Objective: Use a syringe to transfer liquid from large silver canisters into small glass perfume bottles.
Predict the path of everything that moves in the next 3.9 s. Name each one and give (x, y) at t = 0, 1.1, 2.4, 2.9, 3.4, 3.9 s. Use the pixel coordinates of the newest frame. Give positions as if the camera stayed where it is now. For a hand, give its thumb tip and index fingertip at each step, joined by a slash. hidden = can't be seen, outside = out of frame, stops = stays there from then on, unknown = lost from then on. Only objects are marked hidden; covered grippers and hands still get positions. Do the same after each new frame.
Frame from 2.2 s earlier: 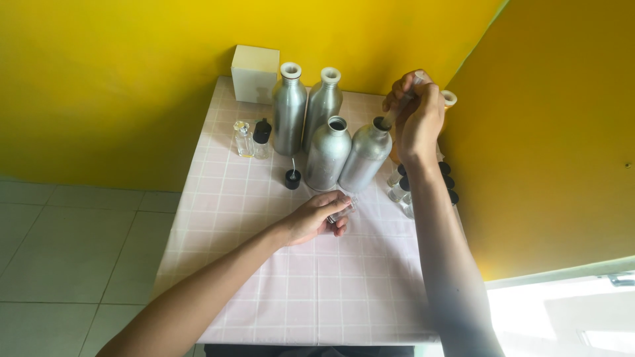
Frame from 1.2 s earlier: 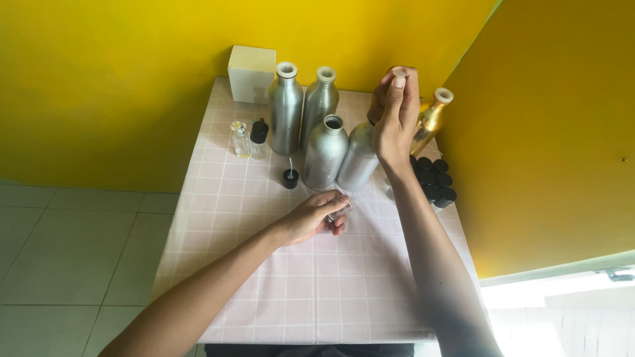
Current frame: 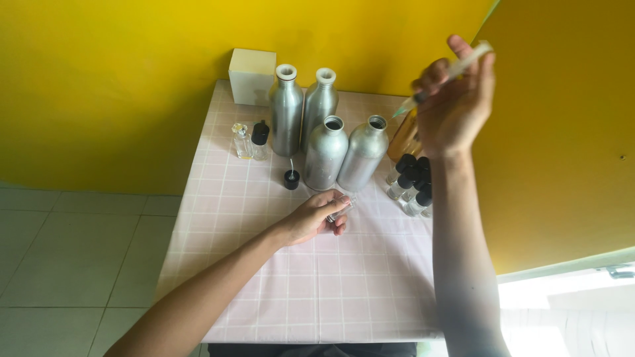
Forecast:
clear plastic syringe: (442, 78) (402, 158) (397, 157) (393, 157) (404, 125) (434, 88)
left hand: (345, 202)/(347, 208) (339, 185)/(348, 203) (345, 199)/(352, 207) (360, 222)/(358, 206) (354, 229)/(349, 206) (353, 231)/(347, 207)
right hand: (492, 59)/(449, 43) (441, 119)/(423, 151) (422, 126)/(411, 135) (413, 126)/(403, 133) (422, 108)/(418, 98) (468, 57)/(450, 54)

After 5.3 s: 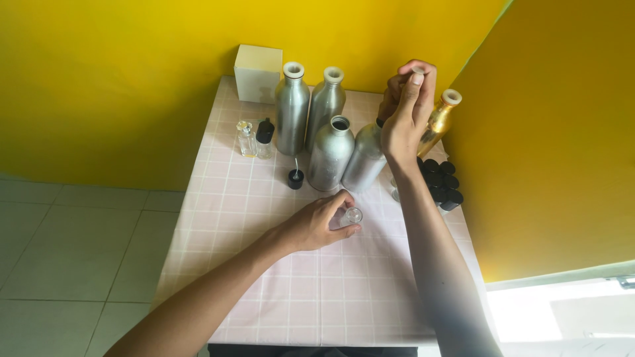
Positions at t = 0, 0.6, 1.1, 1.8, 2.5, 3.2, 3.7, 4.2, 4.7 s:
clear plastic syringe: (405, 96) (385, 110) (401, 109) (397, 111) (400, 105) (394, 96) (397, 92) (394, 98) (398, 98)
small clear glass perfume bottle: (348, 217) (355, 216) (355, 216) (350, 223) (415, 165) (397, 193) (393, 190) (391, 192) (388, 190)
left hand: (356, 232)/(350, 209) (374, 205)/(369, 171) (411, 100)/(418, 88) (407, 98)/(420, 106) (407, 94)/(420, 92) (402, 78)/(412, 96) (409, 81)/(415, 93) (405, 87)/(416, 95) (409, 81)/(414, 93)
right hand: (421, 76)/(401, 73) (388, 100)/(387, 93) (407, 100)/(413, 99) (349, 243)/(347, 209) (423, 172)/(397, 168) (402, 193)/(380, 196) (394, 192)/(380, 195) (390, 192)/(377, 196) (386, 191)/(373, 196)

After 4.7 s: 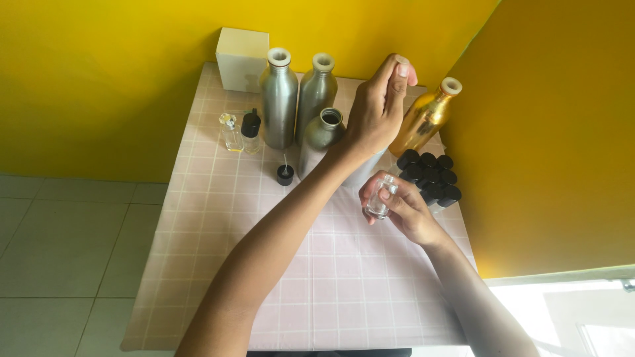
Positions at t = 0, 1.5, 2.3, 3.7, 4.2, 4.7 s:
clear plastic syringe: (394, 90) (394, 87) (386, 90) (397, 95) (380, 68) (262, 37)
small clear glass perfume bottle: (382, 196) (344, 216) (304, 255) (302, 239) (318, 209) (354, 174)
left hand: (406, 72)/(411, 84) (407, 70)/(414, 83) (396, 60)/(409, 83) (406, 70)/(427, 72) (386, 38)/(411, 45) outside/(254, 48)
right hand: (380, 192)/(367, 196) (336, 223)/(335, 220) (319, 271)/(290, 265) (294, 262)/(281, 239) (316, 207)/(302, 211) (370, 154)/(337, 172)

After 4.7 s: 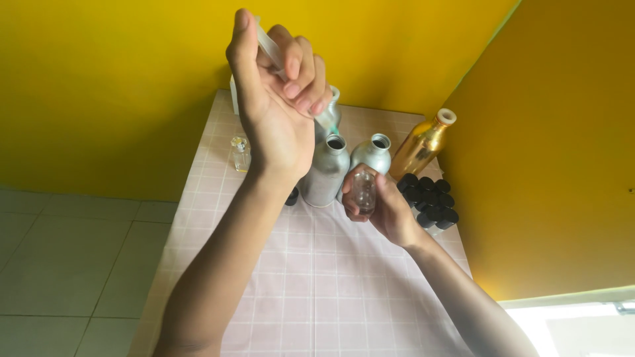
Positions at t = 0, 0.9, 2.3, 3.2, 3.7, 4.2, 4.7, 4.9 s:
clear plastic syringe: (291, 75) (336, 108) (341, 118) (373, 116) (363, 108) (356, 86) (407, 108) (411, 117)
small clear glass perfume bottle: (363, 193) (346, 190) (353, 189) (357, 184) (351, 191) (334, 224) stops
left hand: (241, 23)/(282, 84) (312, 45)/(317, 114) (332, 67)/(323, 113) (387, 84)/(401, 100) (366, 69)/(388, 86) (352, 40)/(369, 74) (431, 79)/(425, 109) (427, 97)/(423, 121)
right hand: (378, 175)/(346, 192) (385, 157)/(331, 192) (382, 156)/(338, 190) (386, 154)/(344, 180) (380, 161)/(337, 187) (348, 209)/(319, 229) (344, 200)/(315, 226) (345, 200)/(315, 227)

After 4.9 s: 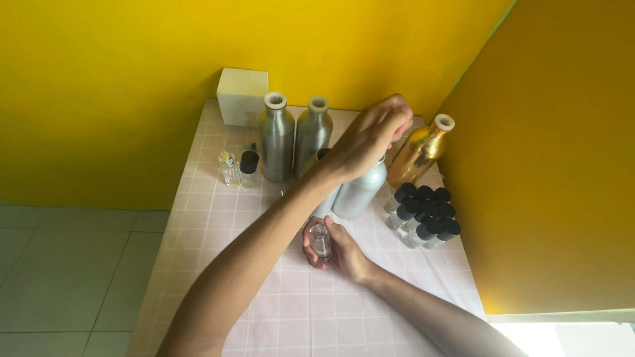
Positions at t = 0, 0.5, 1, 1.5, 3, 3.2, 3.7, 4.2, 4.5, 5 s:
clear plastic syringe: (394, 132) (396, 138) (390, 138) (387, 132) (327, 87) (300, 94) (276, 113) (296, 122) (305, 127) (329, 154)
small clear glass perfume bottle: (320, 243) (320, 243) (318, 246) (316, 246) (317, 246) (315, 245) (328, 226) (335, 210) (331, 203) (341, 214)
left hand: (409, 112)/(406, 136) (405, 126)/(416, 133) (399, 120)/(413, 128) (395, 112)/(410, 127) (296, 64)/(347, 71) (259, 72)/(312, 75) (230, 68)/(275, 114) (256, 60)/(292, 121) (272, 67)/(308, 125) (325, 94)/(320, 158)
right hand: (332, 215)/(303, 243) (330, 217)/(301, 241) (329, 219)/(296, 240) (325, 217)/(298, 246) (328, 219)/(301, 250) (328, 219)/(300, 249) (347, 200)/(315, 231) (366, 180)/(319, 209) (365, 170)/(312, 201) (378, 182)/(323, 214)

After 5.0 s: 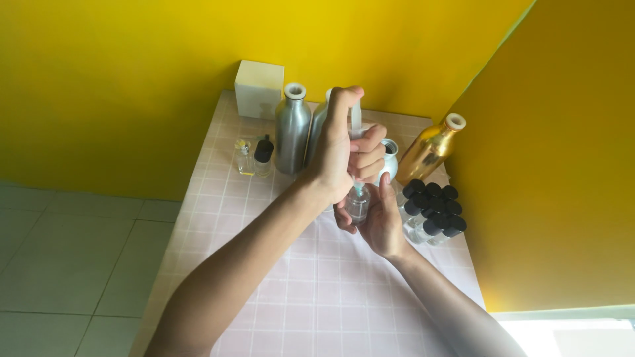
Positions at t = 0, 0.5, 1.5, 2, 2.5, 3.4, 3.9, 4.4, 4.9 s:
clear plastic syringe: (356, 141) (350, 144) (380, 158) (390, 153) (385, 155) (378, 156) (369, 153) (369, 154) (390, 155)
small clear glass perfume bottle: (357, 204) (356, 209) (362, 210) (362, 214) (361, 212) (354, 216) (352, 215) (352, 217) (359, 217)
left hand: (357, 82)/(346, 146) (350, 89)/(337, 139) (399, 109)/(404, 151) (403, 122)/(423, 131) (399, 125)/(416, 147) (393, 115)/(402, 161) (380, 122)/(390, 134) (382, 118)/(383, 134) (405, 123)/(429, 134)
right hand: (396, 174)/(340, 203) (392, 180)/(339, 209) (401, 181)/(345, 203) (398, 187)/(341, 192) (399, 187)/(344, 199) (384, 190)/(338, 214) (382, 190)/(336, 215) (380, 192)/(335, 215) (390, 190)/(342, 195)

